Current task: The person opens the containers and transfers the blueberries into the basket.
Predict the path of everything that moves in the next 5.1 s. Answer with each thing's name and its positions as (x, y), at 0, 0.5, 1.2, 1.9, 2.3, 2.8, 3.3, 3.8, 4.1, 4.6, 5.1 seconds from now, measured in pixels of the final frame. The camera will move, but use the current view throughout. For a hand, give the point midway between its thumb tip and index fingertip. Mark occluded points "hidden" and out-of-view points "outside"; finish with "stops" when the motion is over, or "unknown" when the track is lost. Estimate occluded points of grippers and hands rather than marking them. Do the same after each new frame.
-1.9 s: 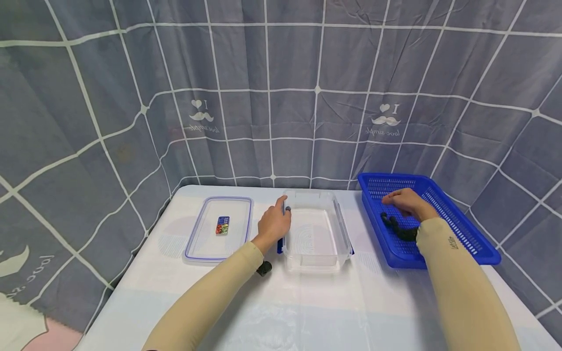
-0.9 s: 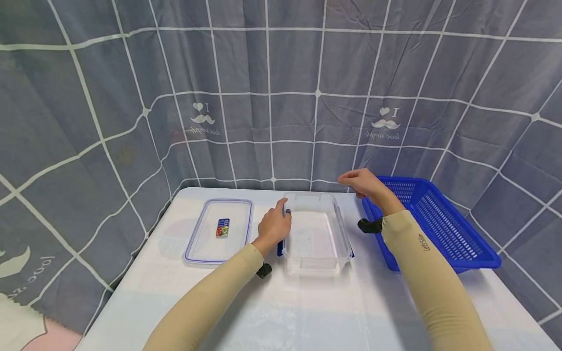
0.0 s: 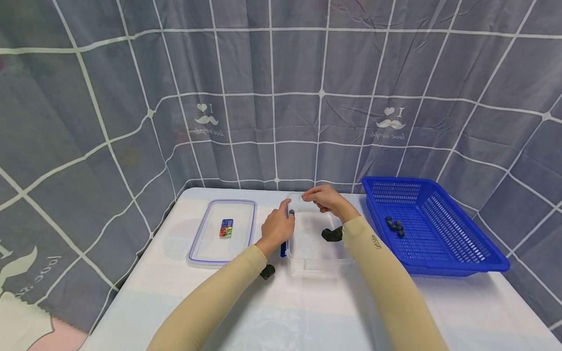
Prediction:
blueberry: hidden hidden hidden hidden hidden hidden hidden hidden (295, 213) (298, 206) (309, 196)
right hand: (300, 198) (294, 204) (292, 213) (291, 214) (290, 216) (290, 218) (291, 217) (292, 216) (292, 214) (296, 206) (307, 197)

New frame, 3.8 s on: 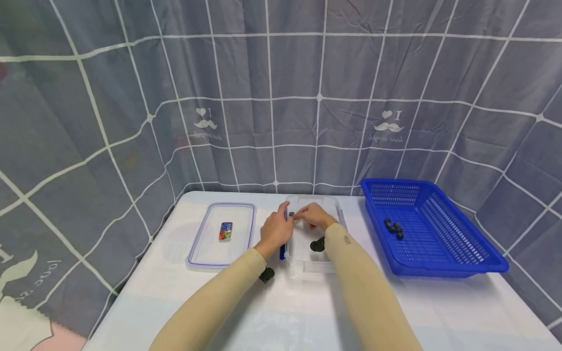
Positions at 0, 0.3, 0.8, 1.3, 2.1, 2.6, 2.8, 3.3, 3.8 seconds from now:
blueberry: hidden (294, 215) (297, 208) (308, 198) (341, 186) (363, 187) (372, 190) (387, 202) (397, 215)
right hand: (291, 218) (291, 216) (295, 209) (306, 199) (339, 186) (362, 186) (370, 189) (388, 203) (397, 216)

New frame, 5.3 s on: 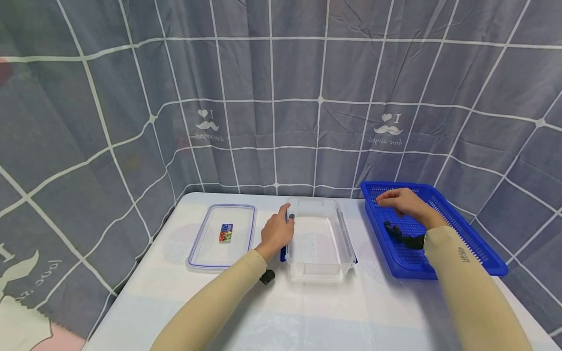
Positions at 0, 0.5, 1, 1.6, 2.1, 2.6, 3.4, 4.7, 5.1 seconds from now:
right hand: (375, 202) (354, 194) (332, 193) (307, 197) (297, 205) (294, 211) (291, 215) stops

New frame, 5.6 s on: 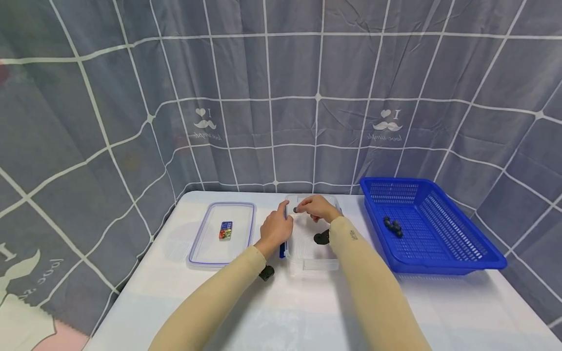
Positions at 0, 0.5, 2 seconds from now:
blueberry: (295, 210) (304, 200) (369, 189)
right hand: (294, 211) (302, 201) (368, 190)

